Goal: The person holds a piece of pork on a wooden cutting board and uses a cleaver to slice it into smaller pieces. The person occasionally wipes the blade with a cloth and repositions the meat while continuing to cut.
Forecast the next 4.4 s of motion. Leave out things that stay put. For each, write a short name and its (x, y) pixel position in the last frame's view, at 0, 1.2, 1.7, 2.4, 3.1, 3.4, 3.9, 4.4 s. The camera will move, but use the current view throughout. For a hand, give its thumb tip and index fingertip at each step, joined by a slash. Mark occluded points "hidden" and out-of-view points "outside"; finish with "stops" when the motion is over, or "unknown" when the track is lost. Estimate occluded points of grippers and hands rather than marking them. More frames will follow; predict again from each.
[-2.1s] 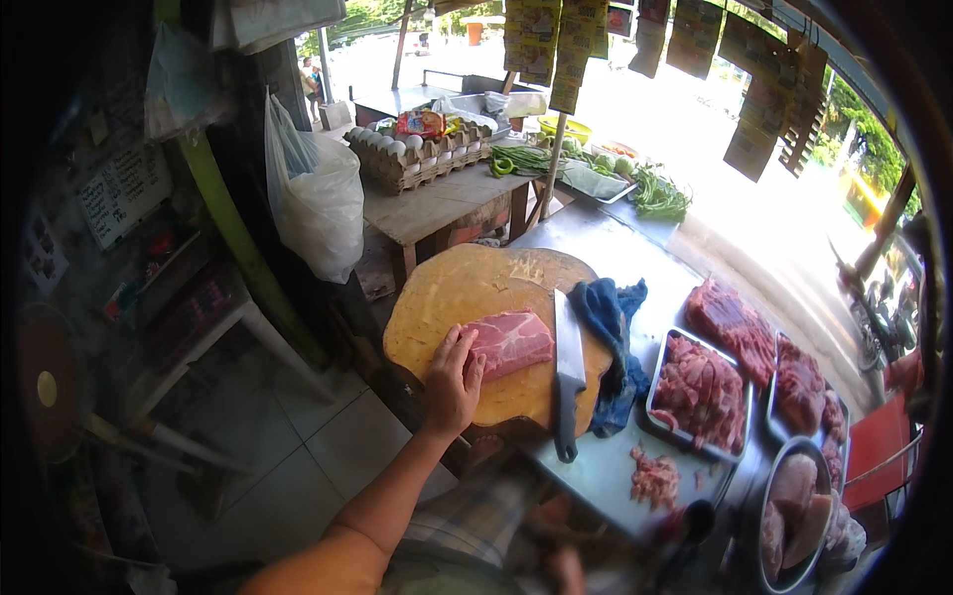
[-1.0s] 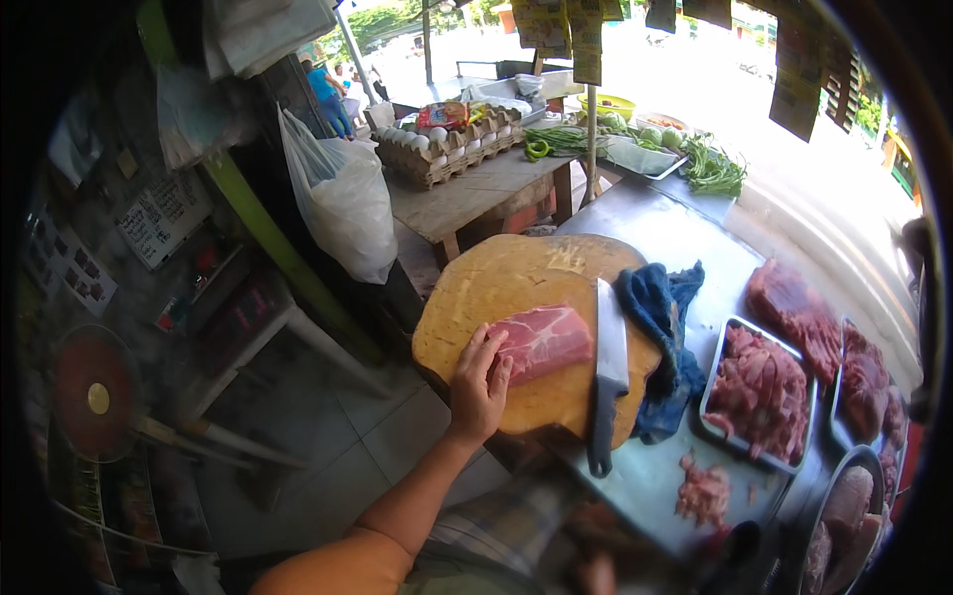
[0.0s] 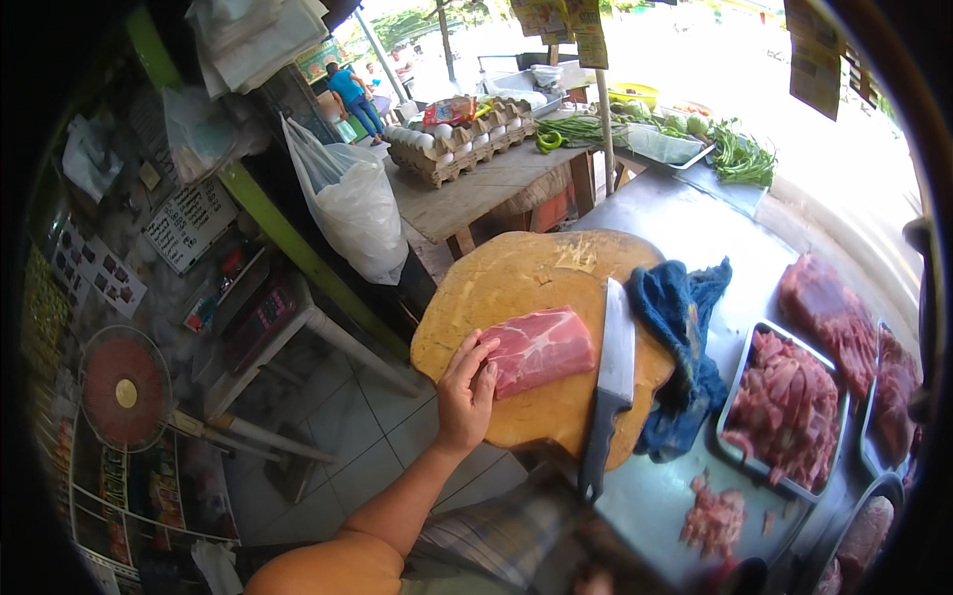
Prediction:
left hand: (491, 365)/(495, 343) (489, 363)/(494, 343) (487, 361)/(493, 343) (488, 360)/(494, 344) (490, 360)/(494, 343) (490, 359)/(496, 342) (479, 352)/(485, 332) (483, 346)/(488, 326)

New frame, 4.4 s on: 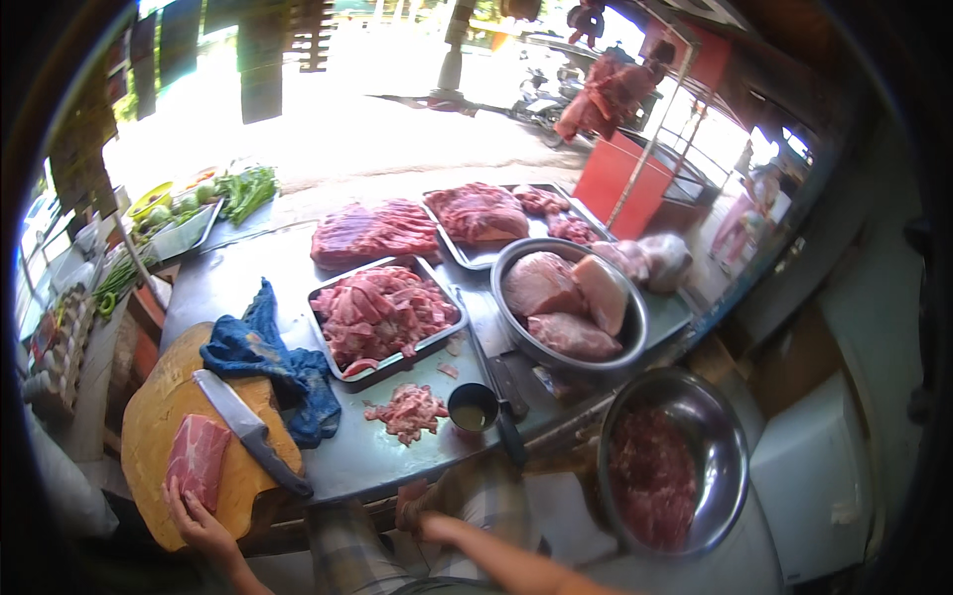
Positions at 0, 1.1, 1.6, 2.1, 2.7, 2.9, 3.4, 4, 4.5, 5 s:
right hand: (415, 539)/(413, 532) (416, 538)/(412, 529) (421, 536)/(416, 527) (421, 537)/(414, 525) (420, 538)/(418, 529) (416, 536)/(417, 530) (469, 453)/(509, 412) (471, 417)/(515, 387) (460, 425)/(518, 387) (456, 427)/(507, 393)

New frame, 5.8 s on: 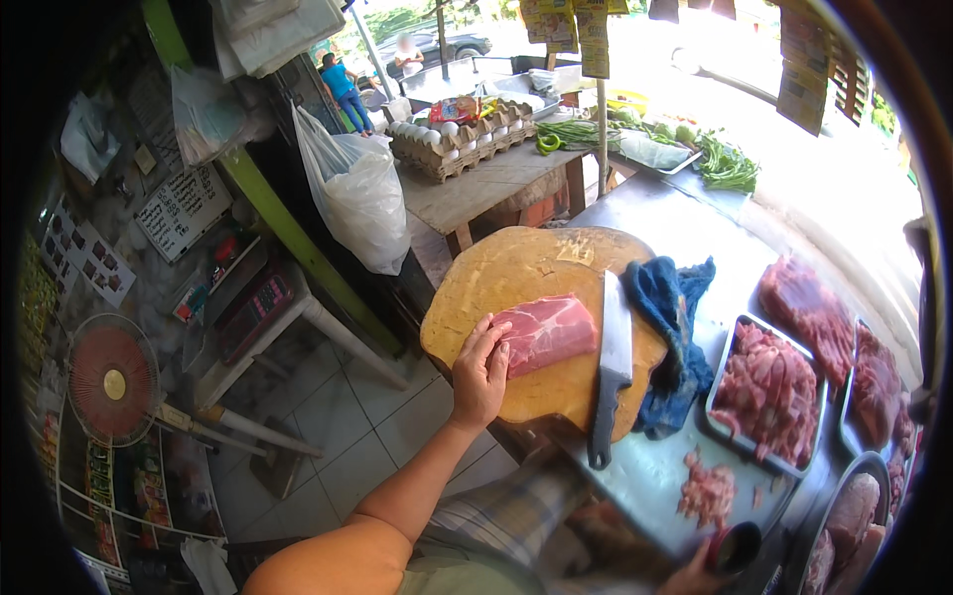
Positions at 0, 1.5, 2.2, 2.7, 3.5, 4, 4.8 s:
red patterned cup with black interior: (731, 549) (732, 549) (727, 541) (753, 556) outside hidden hidden
left hand: (503, 345)/(507, 327) (503, 345)/(507, 326) (498, 340)/(502, 323) (497, 335)/(502, 317) (499, 329)/(502, 310) stops
right hand: (705, 535)/(745, 555) (706, 540)/(743, 551) (700, 534)/(740, 557) (708, 554)/(770, 562) unknown

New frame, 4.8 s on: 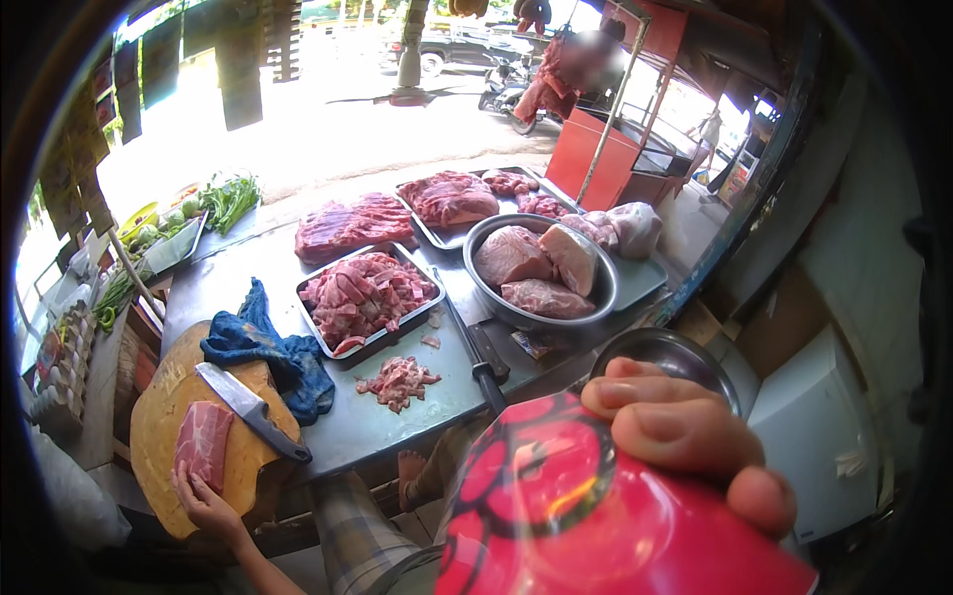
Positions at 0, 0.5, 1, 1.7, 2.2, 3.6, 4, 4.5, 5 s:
red patterned cup with black interior: (596, 513) (611, 505) (623, 502) (629, 406) (469, 356) (457, 373) stops
right hand: (689, 570)/(656, 471) (783, 554)/(685, 465) (830, 530)/(703, 452) (540, 514)/(607, 364) (436, 392)/(485, 335) (438, 394)/(473, 366) (447, 398)/(483, 368) (425, 464)/(432, 462) (434, 491)/(437, 487)

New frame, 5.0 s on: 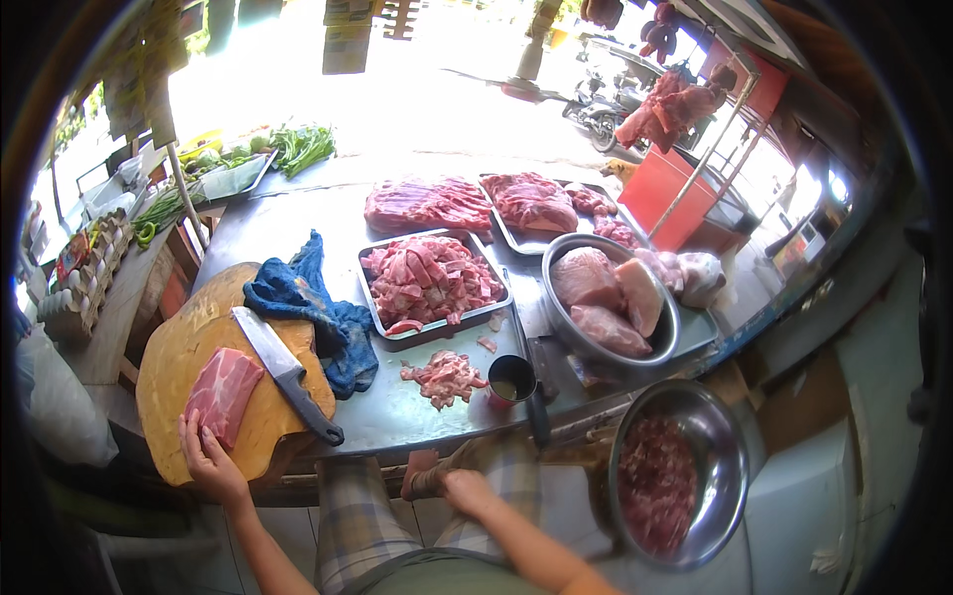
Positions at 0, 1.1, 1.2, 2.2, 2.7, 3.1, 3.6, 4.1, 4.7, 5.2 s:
small pork scrap: (487, 344) (487, 344) (487, 344) (487, 344) (487, 344) (487, 344) (487, 344) (490, 341) (493, 337) (453, 323)
right hand: (446, 490)/(449, 487) (446, 491)/(447, 484) (446, 490)/(447, 484) (443, 491)/(448, 486) (444, 491)/(446, 484) (443, 492)/(446, 485) (435, 418)/(433, 417) (470, 335)/(492, 327) (478, 342)/(480, 338) (456, 326)/(454, 319)

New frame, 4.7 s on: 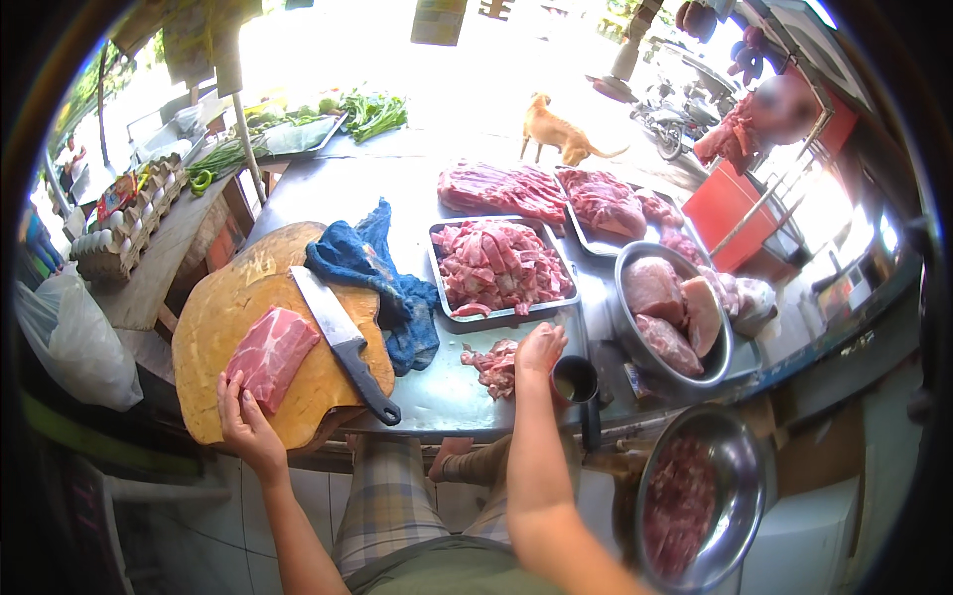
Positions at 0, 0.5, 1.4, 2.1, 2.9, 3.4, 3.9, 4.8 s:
small pork scrap: (554, 333) (520, 313) hidden hidden hidden hidden hidden hidden
right hand: (537, 335)/(539, 332) (521, 317)/(520, 309) (882, 408)/(903, 427) (451, 341)/(450, 324) (404, 400)/(401, 381) (399, 417)/(393, 401) (395, 420)/(392, 405) (386, 422)/(402, 423)

